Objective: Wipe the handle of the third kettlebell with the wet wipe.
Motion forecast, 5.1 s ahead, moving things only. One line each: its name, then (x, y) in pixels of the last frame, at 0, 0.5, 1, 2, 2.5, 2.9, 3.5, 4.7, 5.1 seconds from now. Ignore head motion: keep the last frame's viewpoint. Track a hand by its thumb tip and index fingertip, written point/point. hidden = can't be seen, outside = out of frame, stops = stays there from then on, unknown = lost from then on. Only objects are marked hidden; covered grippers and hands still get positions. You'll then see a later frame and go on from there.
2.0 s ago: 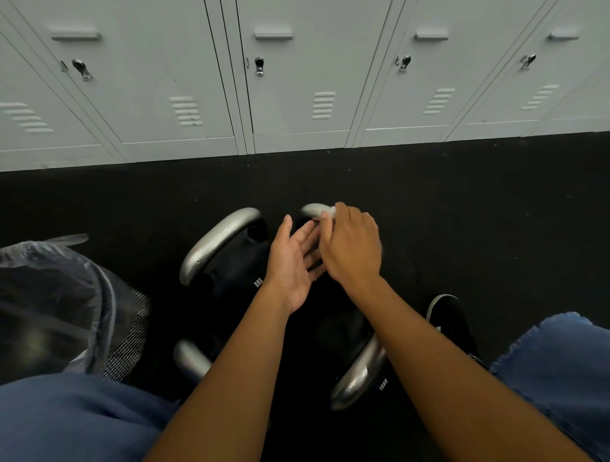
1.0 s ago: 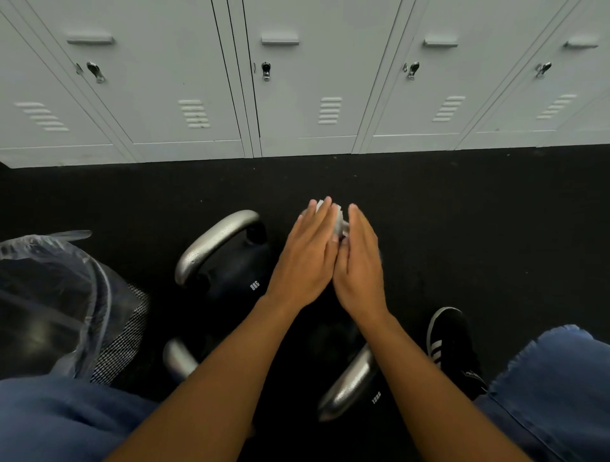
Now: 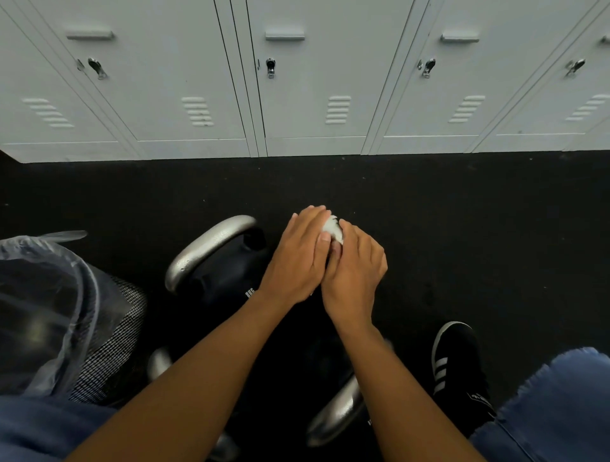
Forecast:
white wet wipe: (331, 228) (317, 216) hidden hidden hidden (296, 237) (305, 230) (302, 237) (306, 236)
left hand: (322, 233)/(325, 208) (306, 221)/(320, 213) (297, 219)/(309, 218) (289, 221)/(299, 228) (290, 219)/(304, 231) (288, 217)/(313, 224) (297, 227)/(321, 228) (283, 235)/(316, 239) (280, 225)/(321, 230)
right hand: (338, 241)/(346, 223) (339, 243)/(348, 222) (339, 243)/(346, 222) (336, 245)/(346, 221) (336, 244)/(346, 221) (335, 243)/(345, 221) (335, 245)/(345, 222) (340, 243)/(344, 221) (364, 251)/(365, 238)

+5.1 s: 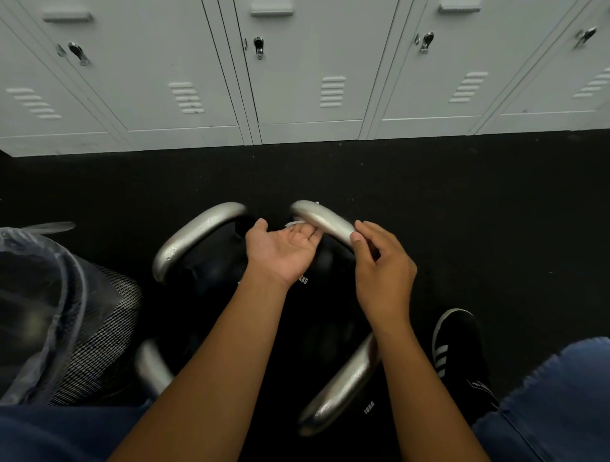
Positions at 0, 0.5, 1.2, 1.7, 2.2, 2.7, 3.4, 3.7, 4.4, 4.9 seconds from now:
white wet wipe: (297, 223) (309, 224) (307, 227) (333, 236) (328, 235) (330, 238) (331, 241) (348, 242) (365, 239) (365, 252)
left hand: (270, 212)/(314, 217) (264, 207)/(315, 222) (262, 210)/(315, 216) (289, 214)/(345, 224) (281, 215)/(336, 225) (286, 218)/(339, 228) (334, 251)/(339, 227) (323, 221)/(353, 230) (336, 223)/(347, 231) (368, 270)/(371, 264)
right hand: (357, 237)/(358, 223) (365, 244)/(369, 231) (367, 248)/(369, 232) (367, 248)/(369, 232) (367, 248)/(369, 232) (368, 248)/(370, 232) (367, 250)/(371, 234) (369, 251)/(371, 234) (381, 258)/(386, 245) (398, 258)/(389, 247)

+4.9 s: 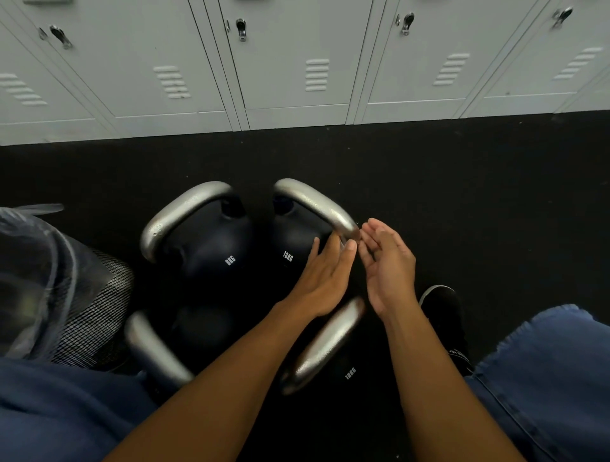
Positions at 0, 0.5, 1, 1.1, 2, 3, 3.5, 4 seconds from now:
white wet wipe: (345, 226) (345, 239) (345, 251) (340, 248) (349, 229) (337, 222) (346, 237) (356, 236)
left hand: (347, 242)/(351, 238) (350, 244)/(347, 238) (340, 236)/(355, 239) (336, 229)/(355, 238) (345, 221)/(346, 219) (347, 219)/(345, 220) (312, 214)/(338, 232) (323, 220)/(331, 211)
right hand: (376, 232)/(369, 222) (378, 233)/(370, 222) (373, 241)/(369, 230) (369, 243)/(366, 231) (367, 241)/(358, 231) (354, 223)/(350, 212) (349, 250)/(358, 240) (366, 228)/(369, 224)

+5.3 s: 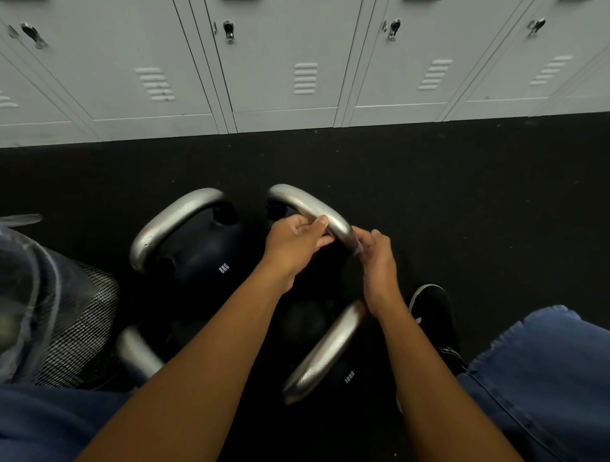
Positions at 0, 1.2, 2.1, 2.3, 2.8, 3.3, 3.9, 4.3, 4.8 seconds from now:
white wet wipe: (358, 247) (338, 217) (294, 188) (298, 191) (276, 183) (263, 193) (266, 193) (269, 193) (269, 201)
left hand: (325, 220)/(328, 222) (327, 220)/(329, 222) (294, 203)/(300, 208) (294, 201)/(301, 207) (294, 198)/(299, 205) (294, 198)/(297, 205) (272, 182)/(269, 198) (260, 193)/(265, 191) (246, 193)/(262, 197)
right hand: (374, 232)/(341, 230) (365, 208)/(330, 208) (314, 173)/(287, 182) (316, 170)/(289, 182) (296, 164)/(274, 185) (289, 166)/(270, 191) (273, 166)/(261, 196) (280, 162)/(264, 178) (297, 178)/(298, 201)

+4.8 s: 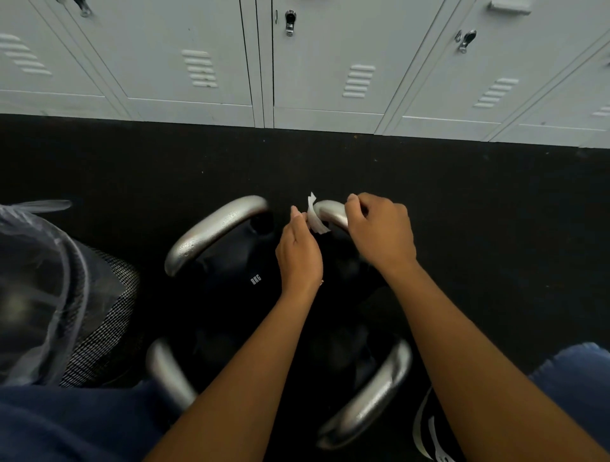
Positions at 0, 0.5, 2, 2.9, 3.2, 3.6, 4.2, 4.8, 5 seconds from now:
white wet wipe: (315, 216) (317, 218) (338, 212) (361, 229) (370, 236) (369, 237) (382, 257) (390, 269) (385, 273)
left hand: (297, 208)/(305, 209) (321, 225)/(326, 223) (351, 243)/(329, 215) (388, 250)/(353, 228) (408, 248)/(370, 235) (405, 252)/(374, 233) (384, 249)/(391, 248) (376, 243)/(394, 259) (370, 247)/(394, 266)
right hand: (351, 197)/(351, 222) (389, 223)/(377, 251) (378, 220)/(364, 212) (373, 220)/(364, 213) (376, 221)/(367, 214) (378, 224)/(368, 216) (381, 227)/(369, 217) (385, 228)/(373, 220) (392, 237)/(379, 231)

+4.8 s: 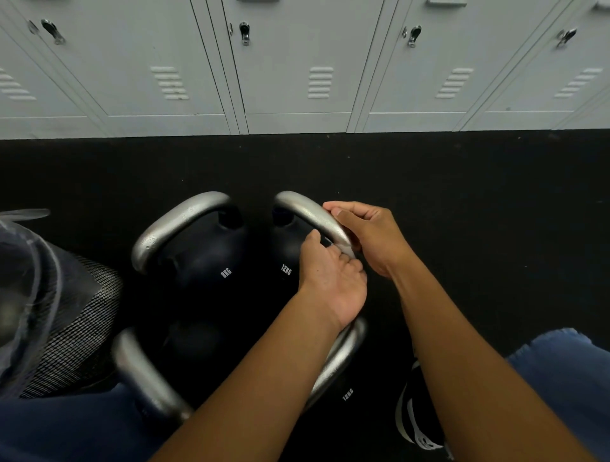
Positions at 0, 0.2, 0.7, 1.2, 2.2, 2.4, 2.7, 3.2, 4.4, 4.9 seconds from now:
white wet wipe: (343, 250) (340, 254) (332, 248) (355, 261) (366, 262) (359, 262) (358, 262) (344, 272) (360, 248) (357, 233)
left hand: (325, 225)/(351, 242) (320, 230)/(351, 248) (322, 235)/(348, 251) (348, 265)/(361, 260) (364, 281)/(365, 271) (341, 266)/(345, 265) (343, 273)/(346, 255) (318, 247)/(326, 243) (290, 227)/(316, 234) (271, 227)/(299, 234)
right hand: (337, 212)/(326, 205) (346, 221)/(334, 216) (361, 240)/(350, 235) (358, 269)/(357, 250) (360, 265)/(359, 266) (362, 263)/(367, 257) (363, 260)/(364, 264) (345, 258)/(334, 248) (309, 262)/(366, 242) (307, 257)/(358, 222)

